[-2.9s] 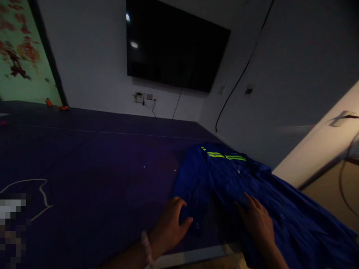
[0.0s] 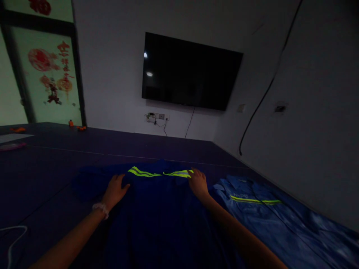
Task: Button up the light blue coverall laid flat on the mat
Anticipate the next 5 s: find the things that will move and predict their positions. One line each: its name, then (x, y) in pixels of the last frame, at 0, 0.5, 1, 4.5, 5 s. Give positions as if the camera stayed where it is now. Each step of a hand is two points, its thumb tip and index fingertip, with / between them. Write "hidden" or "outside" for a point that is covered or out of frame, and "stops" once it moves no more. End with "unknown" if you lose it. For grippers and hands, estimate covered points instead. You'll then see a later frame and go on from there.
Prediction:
dark blue work jacket with neon stripes: (160, 211) (166, 237) stops
left hand: (128, 184)/(125, 176) outside/(107, 263) outside/(79, 260) unknown

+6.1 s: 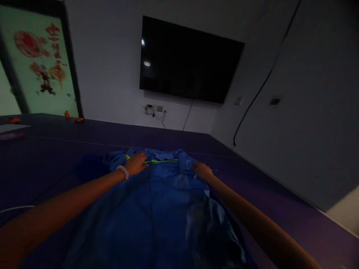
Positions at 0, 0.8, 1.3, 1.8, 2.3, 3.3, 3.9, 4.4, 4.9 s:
light blue coverall: (157, 205) (165, 221) (164, 249) (156, 207) (159, 206) (159, 208) (159, 213) stops
right hand: (192, 168)/(192, 163) (257, 245)/(236, 225) (205, 216)/(201, 211) unknown

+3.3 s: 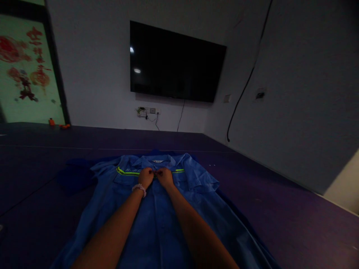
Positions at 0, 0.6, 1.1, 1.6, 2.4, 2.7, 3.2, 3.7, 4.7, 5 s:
light blue coverall: (157, 211) (158, 216) (156, 219) (156, 216) stops

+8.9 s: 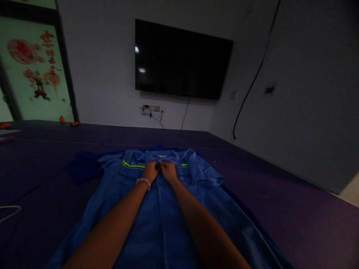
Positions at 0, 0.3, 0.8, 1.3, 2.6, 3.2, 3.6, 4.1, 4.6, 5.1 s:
left hand: (161, 167)/(159, 168) (161, 167)/(159, 167) (162, 167)/(160, 166) (162, 167)/(161, 167) (161, 168)/(159, 168) (163, 168)/(160, 167) (163, 167)/(161, 167) (163, 166)/(161, 166) (162, 164)/(160, 166) (163, 180)/(158, 186)

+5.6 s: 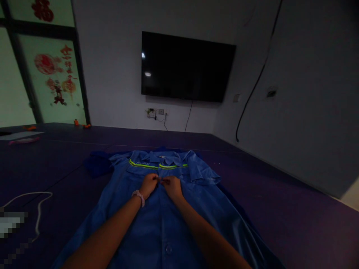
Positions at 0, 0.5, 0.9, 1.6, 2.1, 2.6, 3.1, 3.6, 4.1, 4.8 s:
left hand: (163, 176)/(159, 184) (162, 177)/(161, 180) (162, 178)/(160, 183) (162, 178)/(160, 183) (161, 177)/(160, 183) (162, 183)/(161, 184) stops

